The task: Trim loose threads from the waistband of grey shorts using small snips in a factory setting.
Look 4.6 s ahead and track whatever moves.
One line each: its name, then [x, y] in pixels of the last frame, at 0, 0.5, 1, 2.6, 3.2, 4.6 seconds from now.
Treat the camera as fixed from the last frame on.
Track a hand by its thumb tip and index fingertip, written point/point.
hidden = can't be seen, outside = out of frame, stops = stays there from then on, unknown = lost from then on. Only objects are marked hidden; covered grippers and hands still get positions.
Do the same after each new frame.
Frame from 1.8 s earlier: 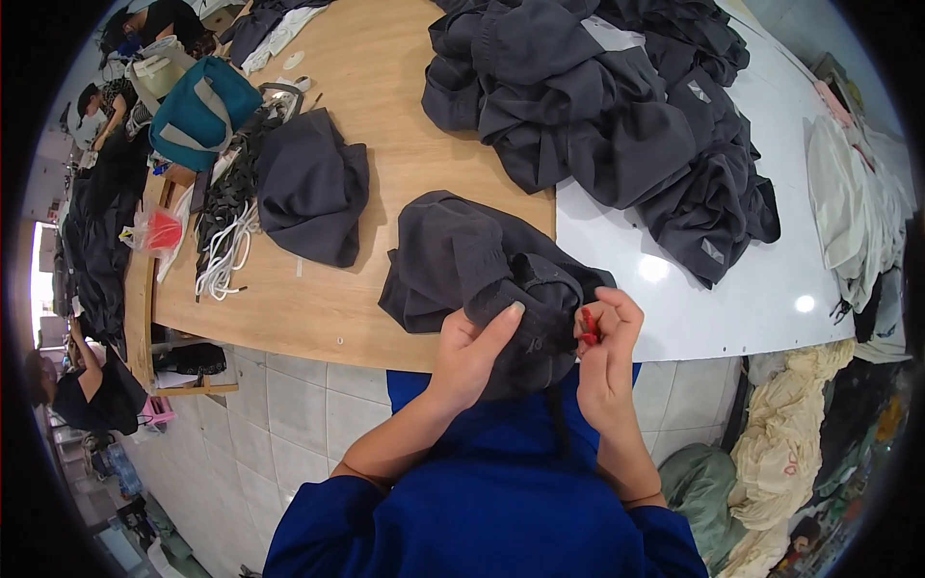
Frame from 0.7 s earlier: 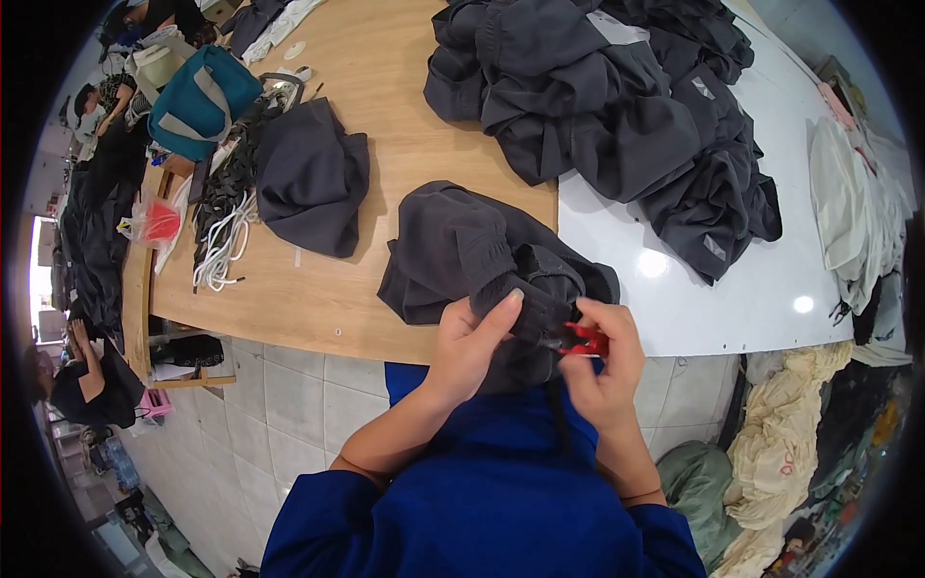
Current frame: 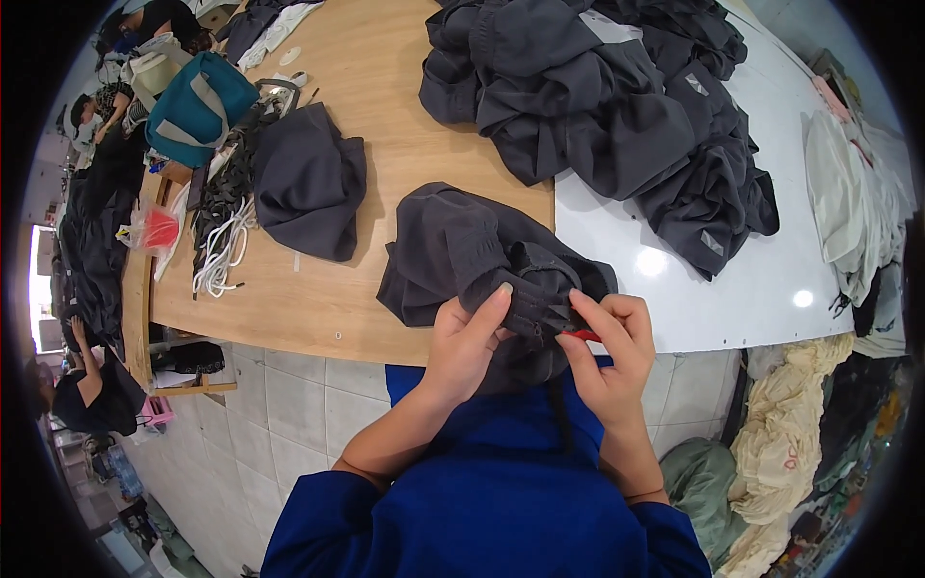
red thread snips: [574, 332] [574, 322] [577, 323] [579, 329] [574, 332] [567, 395]
left hand: [496, 290]/[521, 287] [498, 294]/[522, 288] [498, 295]/[524, 291] [502, 299]/[528, 296] [506, 307]/[527, 302] [491, 300]/[519, 299]
right hand: [562, 338]/[578, 297] [561, 327]/[578, 289] [564, 326]/[581, 290] [559, 337]/[572, 304] [563, 337]/[570, 306] [519, 380]/[536, 349]

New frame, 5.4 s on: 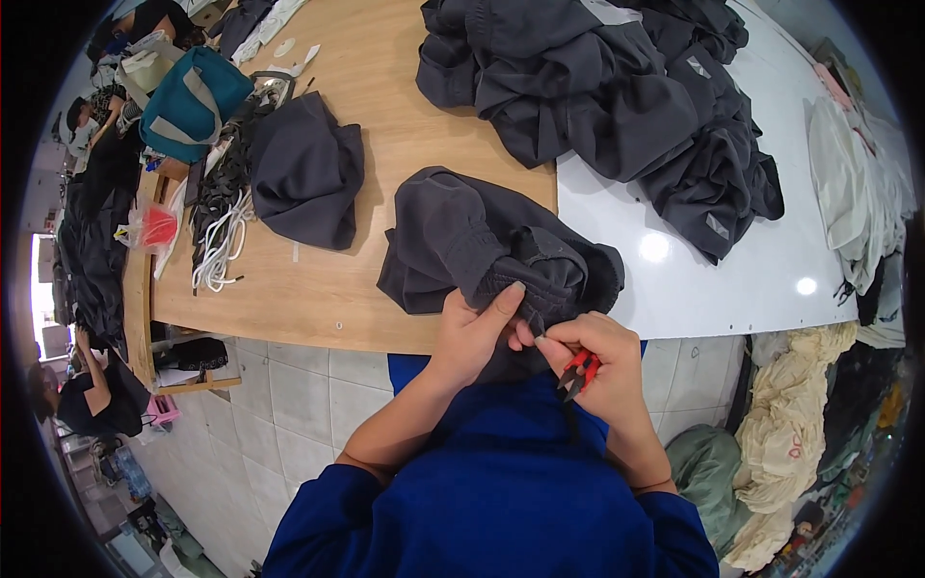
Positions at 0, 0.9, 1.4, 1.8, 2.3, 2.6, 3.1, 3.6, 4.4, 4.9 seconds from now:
red thread snips: [577, 374] [575, 324] [575, 330] [574, 326] [570, 354] [572, 353] [572, 378] [591, 332] [600, 328] [592, 328]
left hand: [516, 290]/[527, 292] [526, 318]/[532, 284] [545, 334]/[546, 288] [547, 338]/[549, 285] [538, 365]/[549, 284] [516, 306]/[527, 287] [531, 290]/[544, 283] [534, 298]/[543, 283] [532, 302]/[538, 283] [534, 307]/[540, 285]
right hand: [545, 349]/[555, 347] [568, 334]/[582, 300] [567, 336]/[577, 304] [568, 330]/[578, 304] [554, 328]/[565, 294] [543, 325]/[547, 308] [553, 344]/[566, 338] [577, 343]/[592, 299] [583, 337]/[599, 299] [581, 334]/[593, 296]

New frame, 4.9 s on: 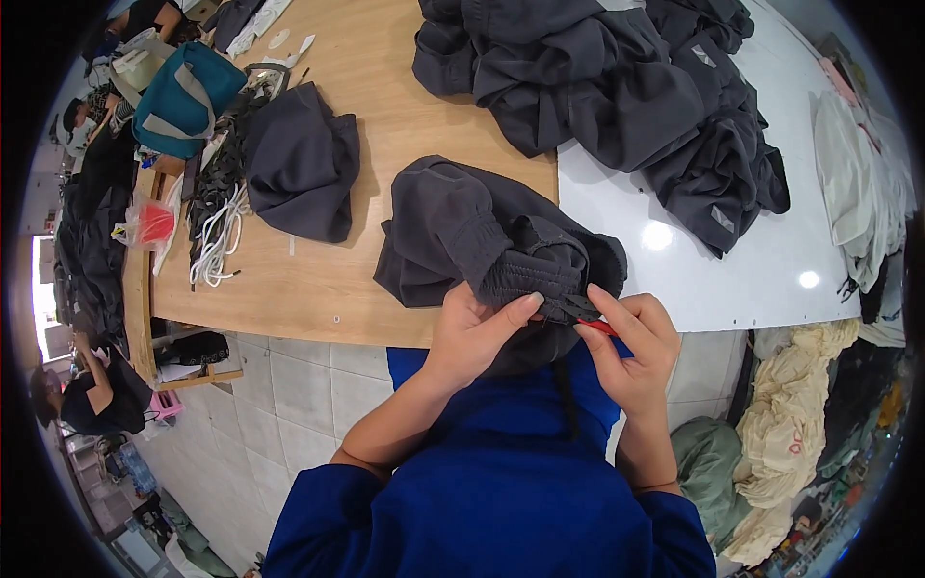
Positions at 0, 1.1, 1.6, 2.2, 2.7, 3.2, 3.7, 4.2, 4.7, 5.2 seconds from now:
red thread snips: [593, 324] [597, 321] [594, 324] [595, 322] [522, 412] [599, 343] [592, 310] [588, 311] [578, 312] [539, 380]
left hand: [533, 302]/[540, 279] [530, 299]/[538, 275] [531, 297]/[538, 275] [529, 297]/[542, 277] [513, 275]/[544, 275] [523, 279]/[549, 268] [515, 284]/[540, 270] [513, 288]/[537, 275] unknown
right hand: [582, 330]/[595, 291] [583, 331]/[590, 290] [580, 332]/[588, 296] [579, 328]/[588, 297] [505, 377]/[531, 370] [555, 332]/[574, 313] [569, 329]/[593, 274] [576, 321]/[587, 281] [569, 322]/[576, 287] [522, 399]/[531, 351]

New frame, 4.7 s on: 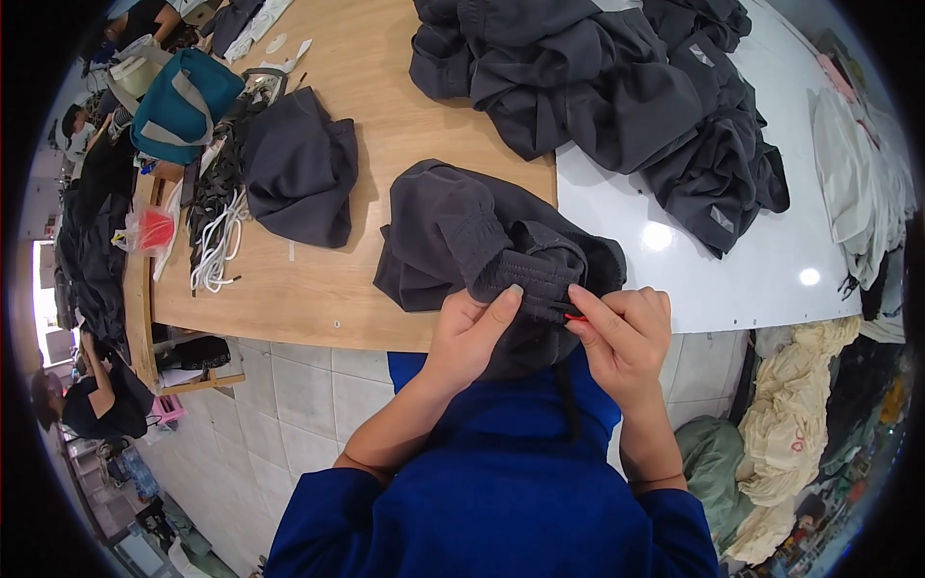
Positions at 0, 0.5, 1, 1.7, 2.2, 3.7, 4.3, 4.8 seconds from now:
red thread snips: [577, 315] [538, 384] [574, 321] [581, 324] [580, 317] [545, 396] [582, 394] [553, 412]
right hand: [568, 325]/[575, 291] [522, 403]/[530, 355] [564, 335]/[576, 300] [566, 333]/[578, 298] [572, 325]/[579, 295] [519, 372]/[535, 362] [540, 369]/[543, 355] [525, 377]/[547, 375]

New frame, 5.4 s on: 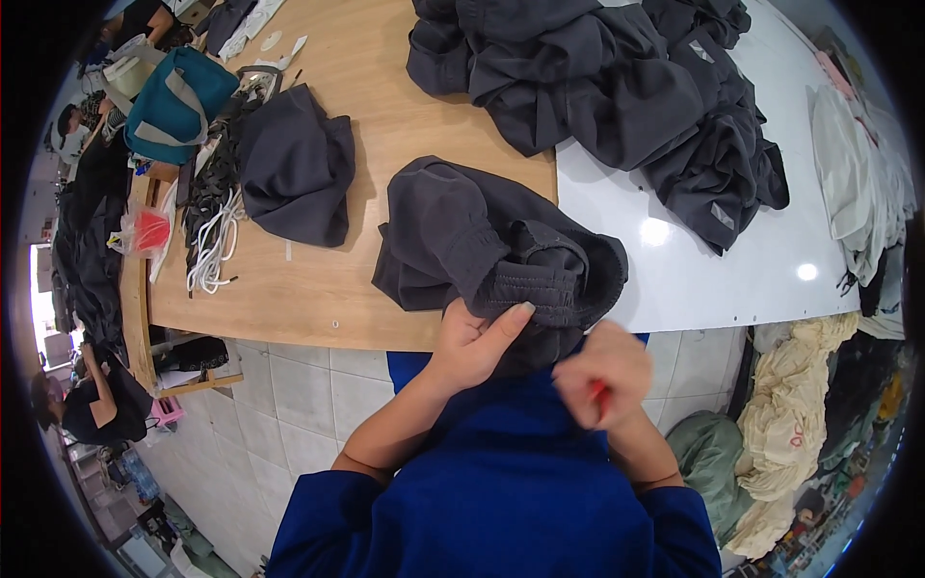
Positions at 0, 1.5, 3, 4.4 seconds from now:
red thread snips: [598, 399] [585, 329] [591, 347] [568, 361]
right hand: [537, 382]/[544, 362] [569, 340]/[580, 302] [562, 331]/[576, 302] [546, 317]/[557, 315]

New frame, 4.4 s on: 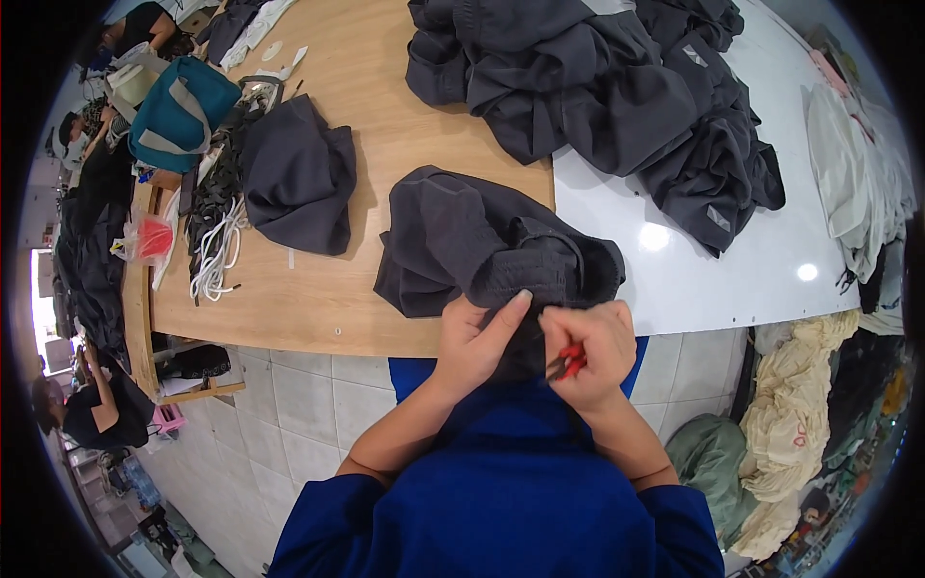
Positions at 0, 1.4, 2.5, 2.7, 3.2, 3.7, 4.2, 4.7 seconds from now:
red thread snips: [567, 363] [573, 302] [624, 312] [553, 387] [599, 350] [577, 323] stops
left hand: [524, 305]/[533, 284] [514, 285]/[532, 282] [502, 286]/[521, 275] [491, 279]/[510, 261] [495, 289]/[512, 273] [503, 297]/[513, 279] [509, 298]/[523, 285] [509, 300]/[523, 287]
right hand: [544, 320]/[554, 317] [530, 302]/[532, 281] [582, 294]/[584, 265] [527, 357]/[521, 330] [552, 371]/[573, 332] [568, 331]/[575, 297] stops

